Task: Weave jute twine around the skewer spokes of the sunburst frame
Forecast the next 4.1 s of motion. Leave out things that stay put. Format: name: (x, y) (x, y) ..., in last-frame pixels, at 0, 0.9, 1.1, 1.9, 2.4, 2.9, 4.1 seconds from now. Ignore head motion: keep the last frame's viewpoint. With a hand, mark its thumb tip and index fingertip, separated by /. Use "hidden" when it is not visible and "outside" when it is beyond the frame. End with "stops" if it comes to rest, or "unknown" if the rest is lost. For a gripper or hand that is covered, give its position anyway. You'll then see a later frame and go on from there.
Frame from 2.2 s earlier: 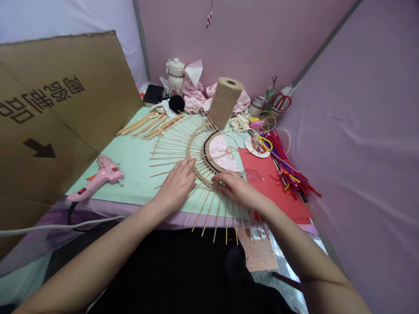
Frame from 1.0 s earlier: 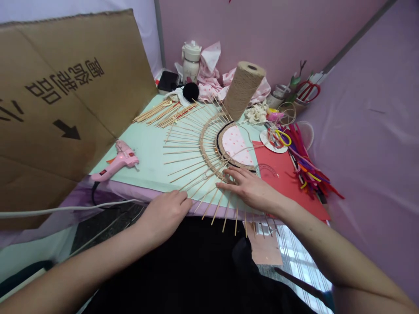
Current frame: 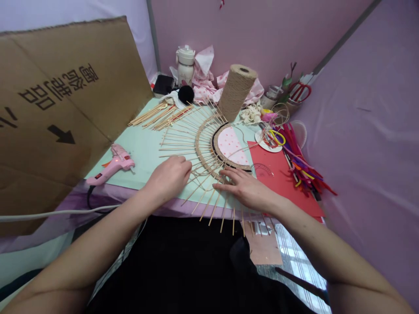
jute twine strand: (196, 176) (194, 142) (196, 142) (206, 167) (200, 169) (188, 172) (195, 158)
left hand: (189, 170)/(187, 177) (184, 142)/(191, 138) (182, 147)/(196, 139) (205, 167)/(203, 169) (194, 169)/(193, 170) (178, 182)/(175, 188) (193, 152)/(191, 155)
right hand: (232, 187)/(214, 186) (235, 185)/(217, 178) (234, 184)/(218, 176) (227, 187)/(217, 186) (219, 185)/(212, 179) (220, 184)/(211, 179) (221, 182)/(209, 175)

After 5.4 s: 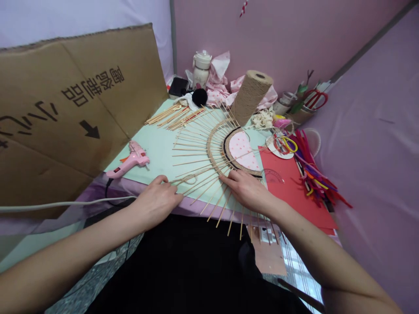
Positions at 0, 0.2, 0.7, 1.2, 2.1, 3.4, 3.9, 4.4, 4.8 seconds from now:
jute twine strand: (187, 181) (183, 179) (200, 164) (211, 138) (220, 143) (283, 108) (234, 139) (214, 143) (209, 147)
left hand: (168, 194)/(172, 203) (165, 186)/(169, 193) (190, 151)/(191, 158) (212, 133)/(210, 134) (220, 140)/(207, 145) (202, 145)/(202, 149) (206, 144)/(204, 149) (208, 139)/(207, 142) (205, 142)/(203, 146)
right hand: (230, 184)/(220, 178) (231, 184)/(220, 178) (230, 184)/(220, 178) (231, 183)/(220, 176) (234, 167)/(225, 160) outside/(416, 40) (252, 139)/(248, 138) (222, 181)/(211, 172) (224, 179)/(212, 167)

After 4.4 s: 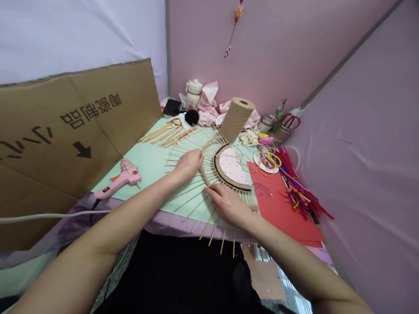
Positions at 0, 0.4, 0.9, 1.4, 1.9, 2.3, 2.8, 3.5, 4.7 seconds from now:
jute twine strand: (206, 160) (201, 164) (200, 164) (200, 166) (183, 180) (182, 202) (178, 195) (197, 158) (198, 149)
left hand: (201, 156)/(200, 159) (197, 159)/(196, 163) (196, 160)/(196, 164) (198, 161)/(199, 166) (174, 177)/(170, 170) (174, 207)/(164, 200) (170, 196)/(162, 190) (191, 149)/(186, 145) (195, 150)/(193, 139)
right hand: (214, 198)/(204, 189) (216, 195)/(204, 184) (214, 193)/(204, 183) (213, 193)/(205, 184) (215, 194)/(206, 188) (216, 198)/(208, 193) (215, 198)/(208, 194) (216, 198)/(207, 193) (232, 178)/(230, 175)

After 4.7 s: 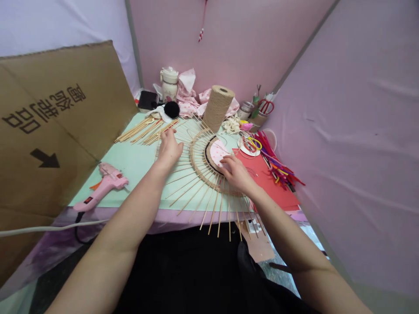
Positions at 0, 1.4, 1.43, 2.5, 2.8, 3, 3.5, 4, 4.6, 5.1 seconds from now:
semicircular sunburst frame with skewer spokes: (209, 169) (208, 164) (208, 164) (213, 166) (214, 167) (213, 167) (215, 163) (211, 169) (205, 169) (211, 172)
jute twine strand: (184, 142) (203, 156) (203, 156) (220, 140) (223, 138) (223, 143) (214, 153) (211, 162) (214, 165) (234, 148)
left hand: (182, 143)/(177, 132) (199, 157)/(199, 160) (200, 157)/(199, 160) (196, 160)/(197, 161) (196, 160)/(197, 161) (197, 160)/(198, 161) (201, 161)/(202, 163) (202, 176)/(203, 178) (198, 180)/(196, 183) (197, 179)/(196, 182)
right hand: (222, 166)/(219, 163) (203, 156)/(222, 135) (203, 156)/(221, 135) (233, 127)/(230, 126) (242, 124)/(238, 114) (235, 139)/(236, 139) (224, 138)/(226, 146) (214, 144)/(217, 152) (206, 143)/(211, 151) (270, 164)/(276, 160)

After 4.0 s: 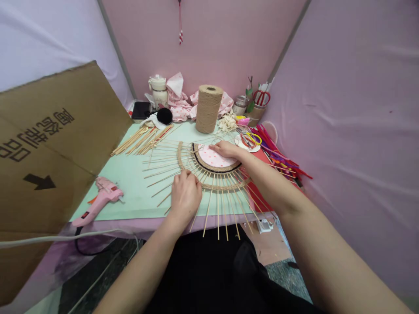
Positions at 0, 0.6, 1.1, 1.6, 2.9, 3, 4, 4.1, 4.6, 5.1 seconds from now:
jute twine strand: (204, 166) (207, 168) (228, 147) (224, 146) (198, 199) (196, 198) (175, 198) (173, 193) (179, 203) (188, 224)
left hand: (196, 181)/(197, 183) (192, 185)/(191, 188) (191, 184)/(191, 187) (194, 184)/(194, 187) (199, 204)/(195, 206) (200, 207)/(195, 206) (171, 200)/(170, 202) (172, 196)/(170, 198) (175, 205)/(177, 206) (191, 236)/(194, 234)
right hand: (208, 146)/(214, 153) (199, 146)/(207, 153) (271, 160)/(278, 154) (270, 146)/(275, 144) (221, 196)/(208, 194) (221, 197)/(208, 194) (226, 196)/(210, 195) (225, 196)/(210, 196) stops

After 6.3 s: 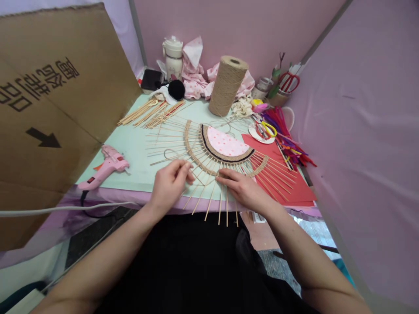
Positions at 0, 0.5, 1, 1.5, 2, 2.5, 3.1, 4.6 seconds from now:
jute twine strand: (193, 174) (190, 153) (186, 151) (185, 151) (178, 172) (177, 173) (178, 157) (173, 195)
left hand: (189, 163)/(191, 171) (188, 141)/(188, 147) (182, 139)/(183, 145) (183, 140)/(185, 146) (180, 174)/(180, 179) (177, 176)/(178, 178) (180, 154)/(182, 156) (173, 200)/(173, 203)
right hand: (228, 184)/(214, 180) (231, 180)/(216, 171) (226, 182)/(215, 175) (219, 182)/(210, 172) (221, 180)/(210, 172) (226, 179)/(212, 166) (222, 181)/(208, 171) (221, 178)/(208, 170)

